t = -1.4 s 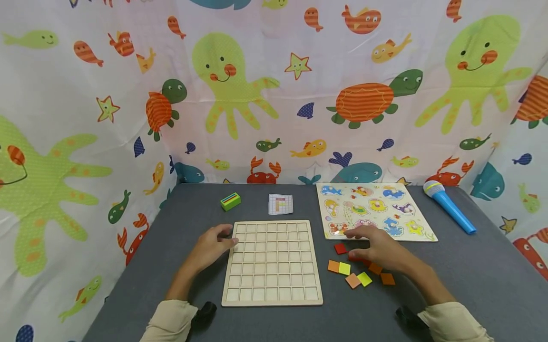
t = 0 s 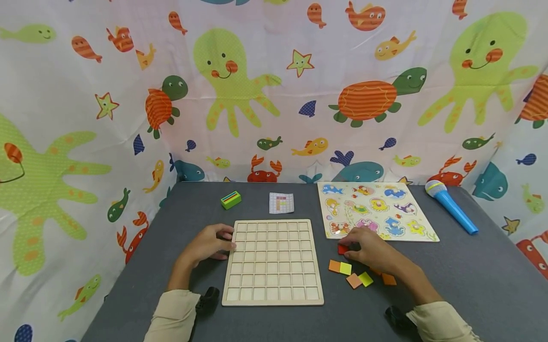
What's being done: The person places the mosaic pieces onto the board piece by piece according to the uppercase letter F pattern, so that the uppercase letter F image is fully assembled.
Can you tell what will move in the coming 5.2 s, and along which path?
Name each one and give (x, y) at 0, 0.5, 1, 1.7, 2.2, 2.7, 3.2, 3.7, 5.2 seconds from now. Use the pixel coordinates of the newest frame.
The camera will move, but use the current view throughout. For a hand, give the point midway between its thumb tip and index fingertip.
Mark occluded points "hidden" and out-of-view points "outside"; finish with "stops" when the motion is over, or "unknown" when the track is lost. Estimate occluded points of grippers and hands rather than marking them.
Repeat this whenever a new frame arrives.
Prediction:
red square mosaic tile: (342, 250) (334, 247) (318, 242) (297, 242) (283, 241) (274, 238) (268, 237) (262, 236) (261, 235)
right hand: (341, 249) (333, 245) (318, 241) (297, 241) (284, 240) (274, 238) (268, 237) (263, 235) (270, 232)

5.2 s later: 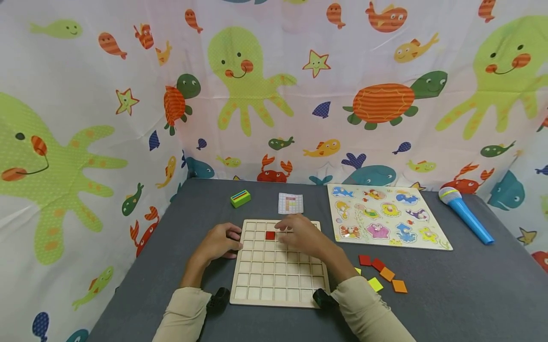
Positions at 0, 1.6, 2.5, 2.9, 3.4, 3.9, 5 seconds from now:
red square mosaic tile: (365, 260) (365, 260) (365, 260) (365, 261) (365, 261) (359, 257) (328, 247)
right hand: (279, 233) (338, 243) (360, 260) (362, 261) (362, 262) (356, 257) (327, 246)

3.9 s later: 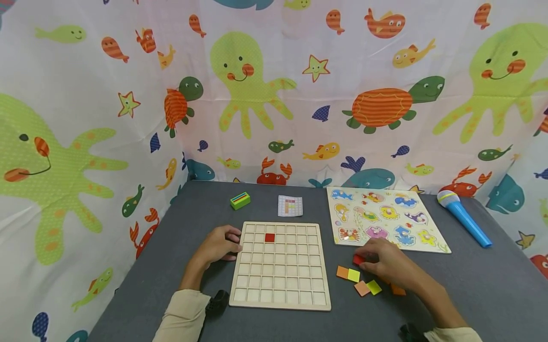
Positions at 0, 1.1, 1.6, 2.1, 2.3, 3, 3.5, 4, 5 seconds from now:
red square mosaic tile: (358, 259) (327, 249) (315, 245) (302, 243) (297, 241) (287, 239) (283, 239) stops
right hand: (356, 259) (326, 248) (314, 245) (302, 242) (297, 240) (288, 239) (283, 238) stops

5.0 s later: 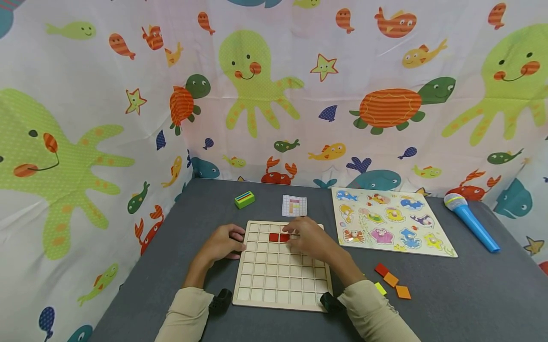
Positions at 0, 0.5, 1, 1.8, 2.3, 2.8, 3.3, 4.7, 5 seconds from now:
red square mosaic tile: (381, 270) (381, 270) (381, 270) (381, 270) (381, 270) (381, 270) (381, 270) (374, 265) (369, 262)
right hand: (286, 237) (298, 239) (314, 243) (343, 248) (360, 252) (372, 255) (377, 262) (372, 265) (366, 262)

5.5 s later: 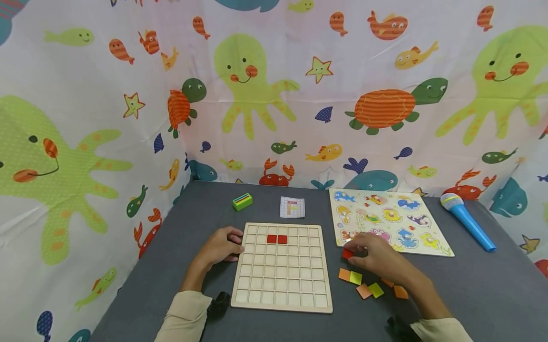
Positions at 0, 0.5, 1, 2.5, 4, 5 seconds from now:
red square mosaic tile: (348, 254) (327, 248) (312, 244) (294, 239) stops
right hand: (345, 254) (326, 247) (312, 244) (294, 238) (306, 243) (333, 258)

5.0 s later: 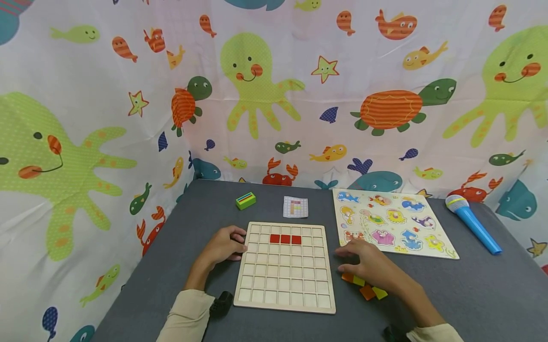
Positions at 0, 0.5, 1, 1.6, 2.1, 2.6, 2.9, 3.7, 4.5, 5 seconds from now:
orange square mosaic tile: (348, 276) (348, 276) (347, 274) (347, 272) (346, 270) (339, 266) (330, 262) (306, 257) (287, 252) (279, 249)
right hand: (336, 259) (340, 264) (343, 272) (344, 271) (344, 270) (337, 265) (328, 261) (305, 257) (287, 252) (282, 248)

